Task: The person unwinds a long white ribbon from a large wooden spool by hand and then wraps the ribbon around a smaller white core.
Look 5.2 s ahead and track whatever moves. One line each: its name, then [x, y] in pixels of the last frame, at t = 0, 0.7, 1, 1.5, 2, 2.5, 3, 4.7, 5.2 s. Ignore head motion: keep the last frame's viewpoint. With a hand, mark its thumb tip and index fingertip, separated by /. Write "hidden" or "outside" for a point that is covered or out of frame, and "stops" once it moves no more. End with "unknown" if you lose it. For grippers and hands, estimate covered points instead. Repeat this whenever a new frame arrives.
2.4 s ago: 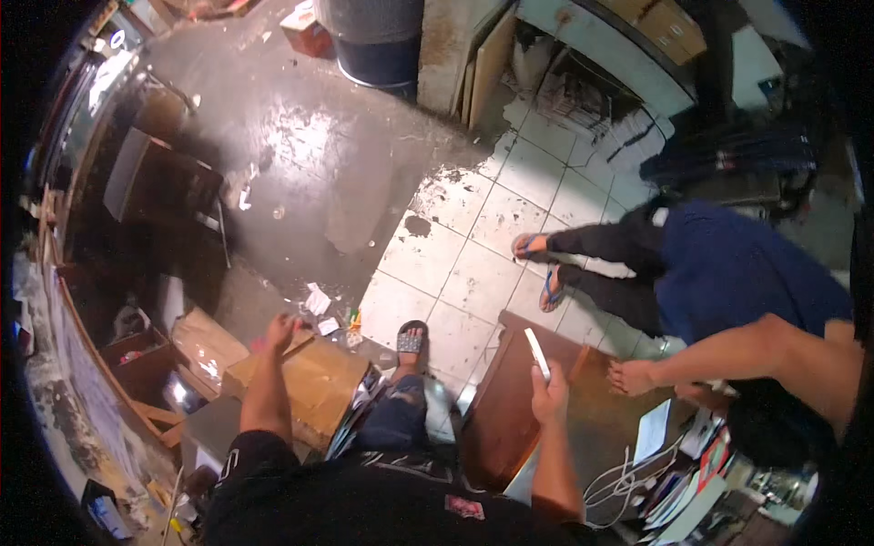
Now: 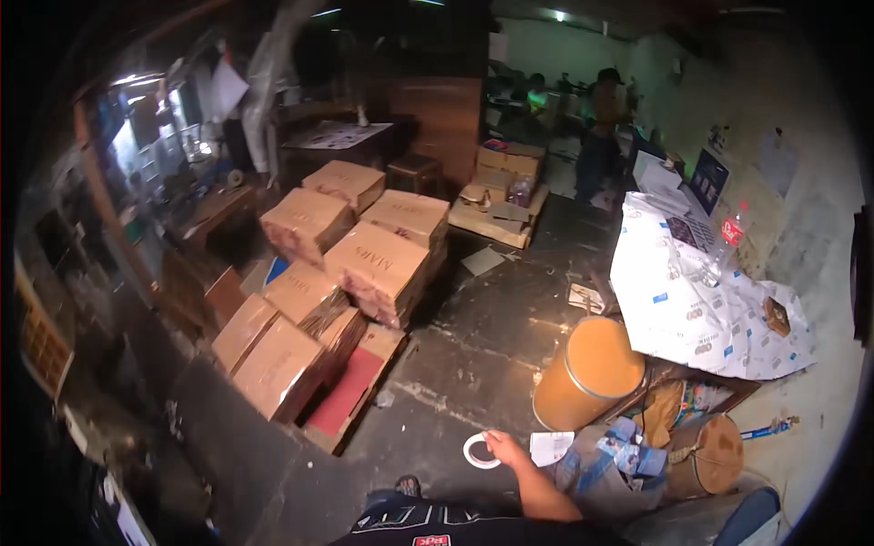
white tape roll: [482, 450] [490, 233] [524, 196] [591, 181] [625, 175] [633, 168] [636, 168] [679, 212] [679, 212]
large brown ribbon spool: hidden [675, 163] [675, 163] [675, 163] [675, 163] [675, 163] [675, 163] [675, 149] [655, 143]
long white ribbon: hidden hidden hidden hidden [654, 160] [654, 160] [654, 160] hidden [668, 178]
left hand: [328, 541]/[323, 538] [483, 204]/[486, 212] [517, 175]/[520, 180] [592, 164]/[594, 169] [630, 157]/[631, 162] [640, 151]/[642, 155] [642, 152]/[644, 155] [669, 143]/[672, 141] [660, 134]/[666, 135]
right hand: [488, 430]/[486, 436] [504, 214]/[508, 213] [531, 184]/[533, 181] [601, 167]/[603, 169] [632, 162]/[636, 162] [639, 155]/[644, 153] [640, 153]/[646, 151] [697, 195]/[696, 198] [696, 230]/[691, 232]

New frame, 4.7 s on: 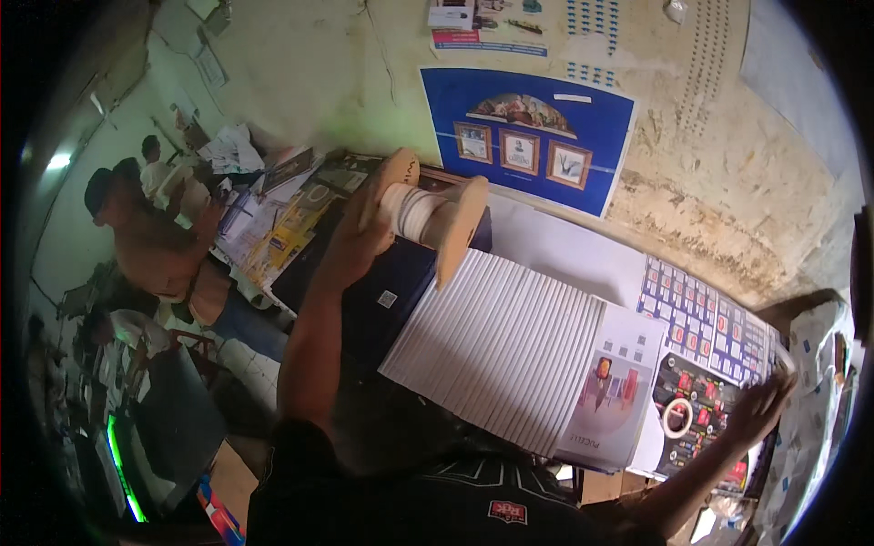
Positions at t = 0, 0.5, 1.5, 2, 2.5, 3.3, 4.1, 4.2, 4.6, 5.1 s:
white tape roll: [677, 418] [677, 418] [677, 418] [664, 399] [653, 385] hidden [594, 369] [688, 351] [683, 388] [736, 343]
large brown ribbon spool: [426, 216] [363, 303] [387, 166] [317, 158] [318, 193] [362, 236] [269, 165] [309, 199] [347, 209] [318, 174]
long white ribbon: hidden [593, 401] [482, 311] [516, 302] [541, 296] [506, 311] [388, 238] [443, 224] [490, 267] [475, 216]
left hand: [399, 236]/[383, 199] [336, 256]/[347, 215] [347, 186]/[347, 158] [323, 166]/[323, 144] [274, 199]/[287, 180] [343, 257]/[321, 210] [282, 195]/[269, 180] [294, 191]/[275, 172] [349, 189]/[333, 169] [326, 190]/[328, 178]
right hand: [735, 382]/[725, 383] [730, 406]/[719, 415] [600, 388]/[600, 349] [662, 389]/[657, 400] [649, 418]/[670, 403] [708, 327]/[726, 294] [622, 350]/[629, 336] [721, 336]/[715, 330] [722, 377]/[713, 373] [756, 340]/[750, 339]

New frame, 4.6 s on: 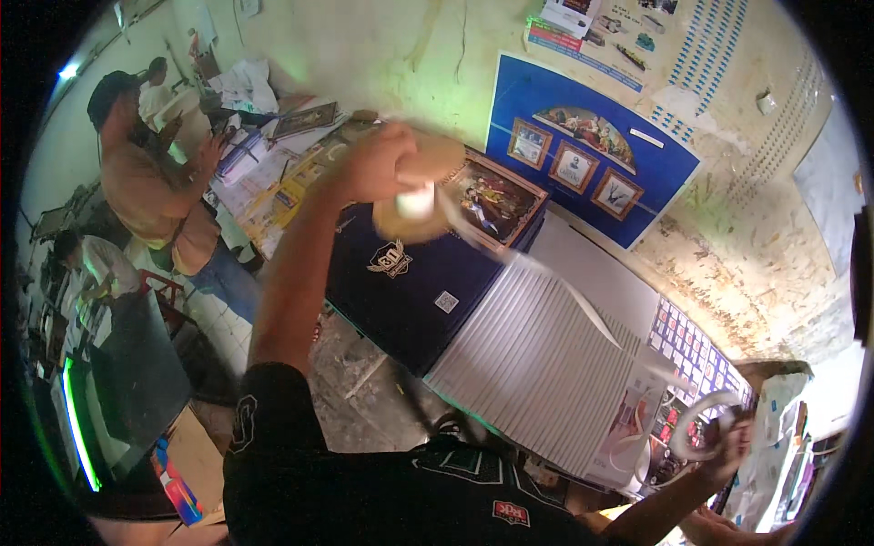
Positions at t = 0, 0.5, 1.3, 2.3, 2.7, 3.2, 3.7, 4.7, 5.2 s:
white tape roll: [706, 426] [738, 393] [691, 402] [563, 454] [610, 363] [591, 383] stops
large brown ribbon spool: [417, 188] [398, 139] [463, 176] [464, 185] [464, 185] [464, 185] [464, 178] [355, 46] [356, 26]
long white ribbon: [574, 293] [558, 235] [559, 321] [493, 358] [464, 358] [486, 353] [486, 318] [518, 356] [384, 401]
left hand: [423, 165]/[402, 136] [402, 161]/[400, 146] [455, 193]/[457, 144] [475, 354]/[515, 330] [426, 403]/[452, 408] [437, 408]/[444, 372] [474, 183]/[456, 146] [335, 44]/[306, 49] [358, 12]/[334, 11]
right hand: [738, 422]/[730, 417] [755, 394]/[749, 393] [723, 390]/[715, 386] [569, 486]/[577, 480] [600, 390]/[594, 367] [478, 313]/[498, 302] [482, 288]/[528, 283] [583, 529]/[574, 528] outside

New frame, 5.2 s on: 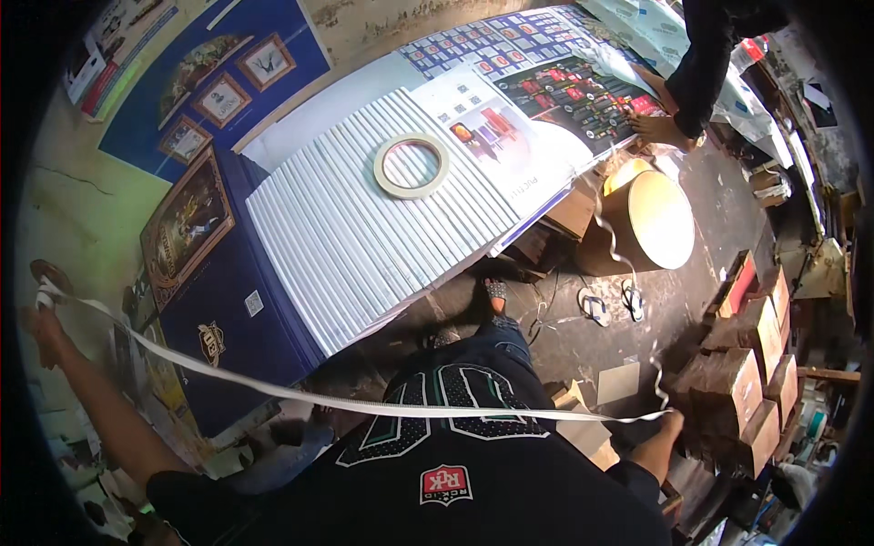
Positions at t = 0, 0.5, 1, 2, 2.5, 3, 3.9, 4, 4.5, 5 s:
large brown ribbon spool: [46, 293] [144, 248] [82, 274] [140, 259] stops
long white ribbon: [341, 404] [328, 278] [261, 310] [247, 303] [342, 348] [351, 347] [248, 432] [251, 439] [278, 446] [292, 361]
left hand: [36, 289]/[35, 313] [121, 281]/[45, 291] [92, 285]/[67, 273] [366, 409]/[359, 367] [105, 341]/[101, 326] [235, 380]/[213, 311] unknown
right hand: [666, 398]/[663, 401] [404, 339]/[410, 213] [459, 348]/[457, 363] [397, 398]/[412, 409] [596, 324]/[595, 325] [483, 381]/[473, 368] [472, 348]/[474, 355] [482, 332]/[484, 337] [533, 290]/[537, 296] [452, 405]/[454, 392]

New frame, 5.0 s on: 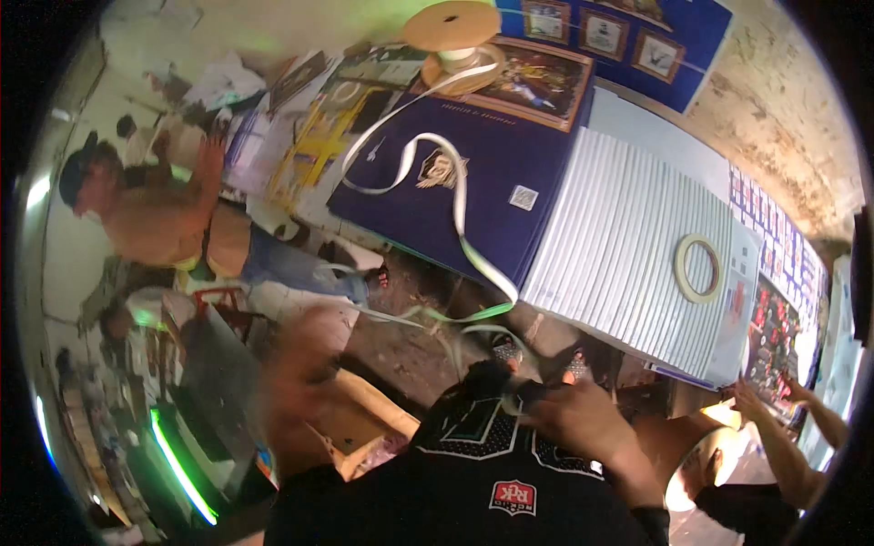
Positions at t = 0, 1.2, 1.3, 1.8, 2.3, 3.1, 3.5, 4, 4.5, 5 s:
white tape roll: [698, 268] [610, 345] [587, 382] [550, 374] [607, 363] [599, 336] [584, 350] [621, 334] [653, 323] [672, 311]
long white ribbon: [471, 259] [489, 260] [489, 265] [485, 265] [485, 273] [487, 271] [486, 268] [488, 263] [490, 253] [468, 212]
left hand: [331, 367]/[327, 322] [475, 384]/[488, 364] [498, 385]/[508, 365] [507, 388]/[502, 370] [516, 371]/[522, 343] [515, 347]/[530, 317] [533, 335]/[530, 309] [568, 340]/[557, 325] [581, 318]/[574, 311] [516, 252]/[520, 249]
right hand: [532, 422]/[542, 415] [638, 345]/[638, 325] [610, 371]/[611, 348] [573, 409]/[514, 343] [613, 402]/[554, 336] [551, 360]/[569, 288] [511, 396]/[513, 324] [531, 391]/[558, 303] [557, 364]/[599, 269] [602, 300]/[606, 294]

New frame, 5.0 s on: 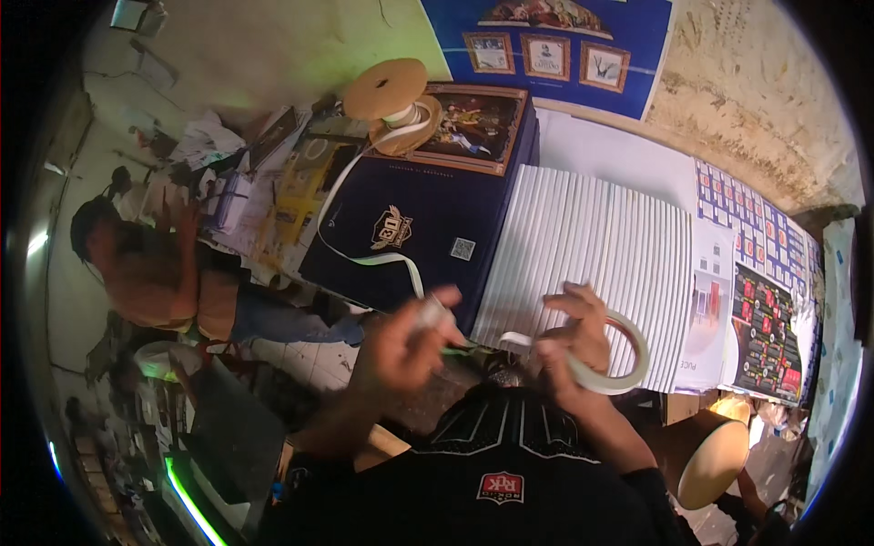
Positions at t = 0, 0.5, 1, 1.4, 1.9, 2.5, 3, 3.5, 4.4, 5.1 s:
white tape roll: [606, 351] [644, 383] [496, 334] [472, 362] [439, 381] [520, 331] [603, 300] [439, 418] [452, 385] [425, 373]
large brown ribbon spool: [395, 106] [402, 100] [334, 300] [314, 377] [338, 388] [238, 457] [243, 446] [305, 412] [213, 428] [296, 401]
long white ribbon: [410, 273] [423, 297] [446, 229] [429, 288] [411, 378] [373, 424] [384, 354] [406, 442] [339, 425] [373, 439]
left hand: [446, 310]/[453, 305] [409, 98]/[384, 61] [364, 344]/[274, 328] [345, 411]/[275, 429] [346, 433]/[295, 429] [256, 469]/[252, 458] [239, 469]/[231, 469] [302, 446]/[268, 442] [216, 451]/[214, 440] [286, 442]/[271, 434]
right hand: [538, 343]/[545, 336] [596, 363]/[598, 337] [450, 354]/[436, 293] [416, 391]/[402, 345] [427, 428]/[422, 414] [511, 377]/[515, 360] [573, 340]/[567, 322] [437, 430]/[435, 432] [451, 432]/[455, 428] [413, 415]/[402, 366]

